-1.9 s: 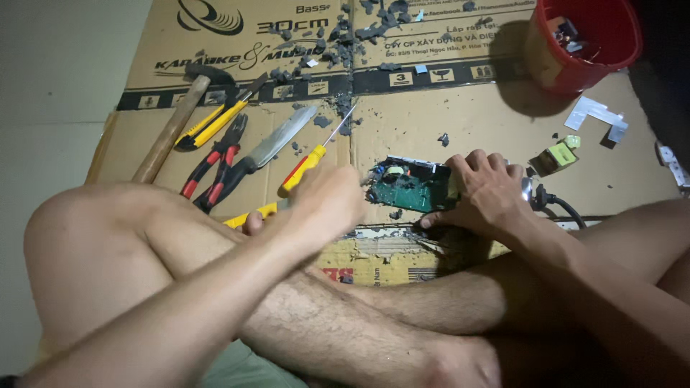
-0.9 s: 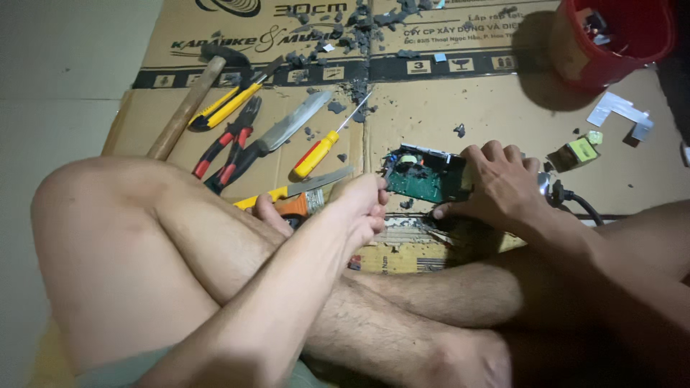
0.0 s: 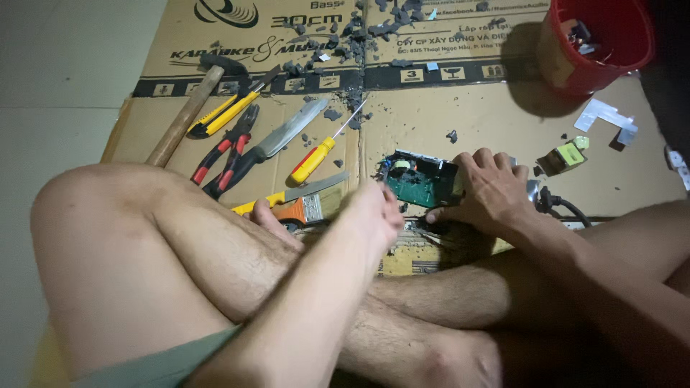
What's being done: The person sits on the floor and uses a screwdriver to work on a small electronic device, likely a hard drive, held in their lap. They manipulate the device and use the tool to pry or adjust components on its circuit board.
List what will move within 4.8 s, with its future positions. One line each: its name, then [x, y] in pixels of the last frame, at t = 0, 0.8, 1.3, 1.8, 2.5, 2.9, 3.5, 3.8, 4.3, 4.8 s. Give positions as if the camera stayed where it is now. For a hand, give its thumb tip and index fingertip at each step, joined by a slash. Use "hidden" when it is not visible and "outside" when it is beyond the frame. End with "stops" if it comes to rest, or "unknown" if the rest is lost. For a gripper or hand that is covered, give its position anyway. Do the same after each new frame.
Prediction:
small amber-handled screwdriver: [384, 179] [365, 176] [372, 169] [378, 162] [370, 175] [371, 177] [363, 176] [345, 180] [315, 187] [315, 187]
left hand: [377, 186]/[387, 191] [365, 192]/[375, 203] [364, 171]/[367, 186] [361, 152]/[360, 168] [366, 150]/[360, 165] [377, 158]/[369, 162] [355, 180]/[364, 177] [365, 176]/[376, 179] [319, 143]/[325, 153] [317, 163]/[310, 153]
right hand: [426, 217]/[457, 165] [433, 226]/[458, 172] [437, 224]/[459, 172] [431, 223]/[455, 172] [432, 223]/[457, 173] [432, 224]/[456, 172] [432, 223]/[456, 169] [432, 224]/[456, 171] [464, 212]/[464, 168] [435, 224]/[456, 169]

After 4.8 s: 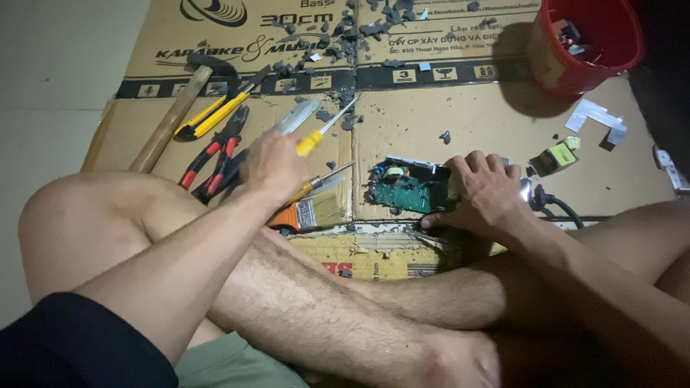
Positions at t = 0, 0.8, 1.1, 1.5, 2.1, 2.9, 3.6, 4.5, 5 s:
opened electronic device with green circuit board: [440, 189] [439, 189] [440, 189] [444, 174] [444, 175] [439, 184] [437, 185] [447, 176] [439, 182]
red and black pliers: [220, 149] [226, 138] [224, 118] [323, 156] [334, 180] [316, 194] [331, 169] [344, 166] [350, 176]
left hand: [309, 164]/[302, 153] [236, 161]/[215, 147] [249, 142]/[241, 141] [309, 191]/[298, 175] [309, 200]/[305, 183] [341, 143]/[339, 156] [322, 195]/[312, 160] [334, 192]/[323, 172] [348, 193]/[327, 181]
right hand: [429, 224]/[450, 168] [424, 225]/[449, 169] [424, 226]/[450, 169] [417, 203]/[458, 156] [416, 203]/[460, 157] [416, 217]/[451, 163] [413, 220]/[445, 166] [414, 206]/[458, 158] [410, 213]/[450, 164]

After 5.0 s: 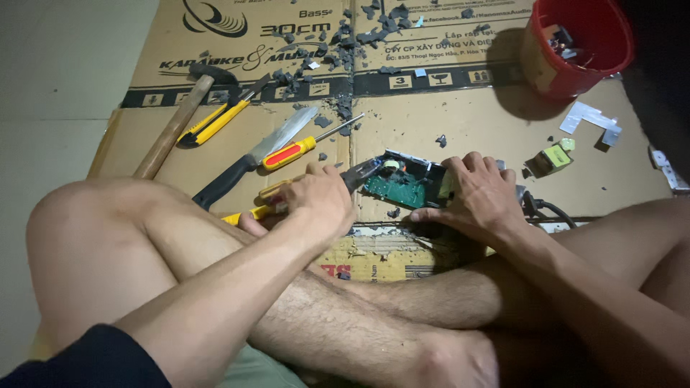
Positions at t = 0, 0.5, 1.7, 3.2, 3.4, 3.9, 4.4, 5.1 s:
small amber-handled screwdriver: [276, 190] [276, 190] [276, 190] hidden [356, 190] [358, 186] [359, 182] [355, 174]
red and black pliers: [347, 181] [352, 183] [346, 162] [281, 156] stops
left hand: [346, 197]/[325, 186] [330, 202]/[322, 212] [336, 188]/[328, 191] [353, 217]/[349, 209] [353, 221]/[349, 212] [362, 189]/[377, 201] [364, 200]/[369, 215] [361, 185]/[367, 201]
right hand: [407, 216]/[446, 167] [406, 220]/[443, 169] [407, 218]/[444, 169] [399, 211]/[430, 165] stops

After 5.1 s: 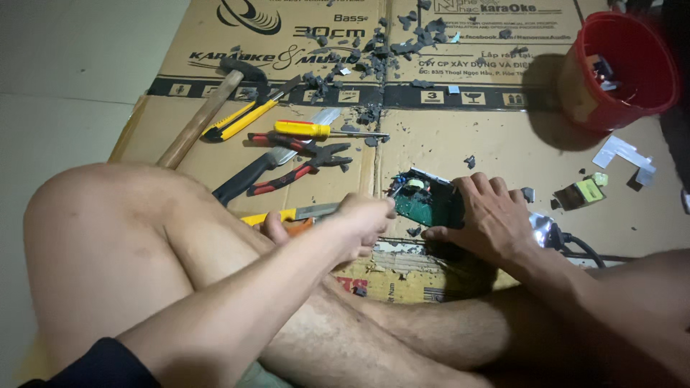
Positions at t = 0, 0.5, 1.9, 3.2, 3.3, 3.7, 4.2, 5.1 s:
small amber-handled screwdriver: [392, 194] [388, 195] [392, 174] [384, 196] [385, 197] [389, 202] hidden hidden
left hand: [387, 201]/[391, 217] [376, 221]/[377, 214] [393, 203]/[387, 199] [372, 197]/[373, 205] [376, 205]/[374, 215] [365, 225]/[367, 227] [368, 200]/[374, 201] [373, 179]/[376, 194]

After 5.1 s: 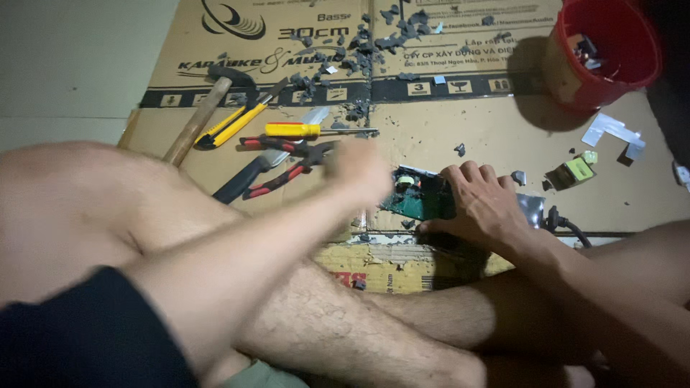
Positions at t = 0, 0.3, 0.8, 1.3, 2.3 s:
small amber-handled screwdriver: hidden [368, 190] [375, 188] [382, 186] [380, 182]
left hand: [363, 172]/[367, 186] [376, 185]/[364, 185] [381, 194]/[378, 198] [375, 185]/[382, 199] [375, 191]/[381, 204]

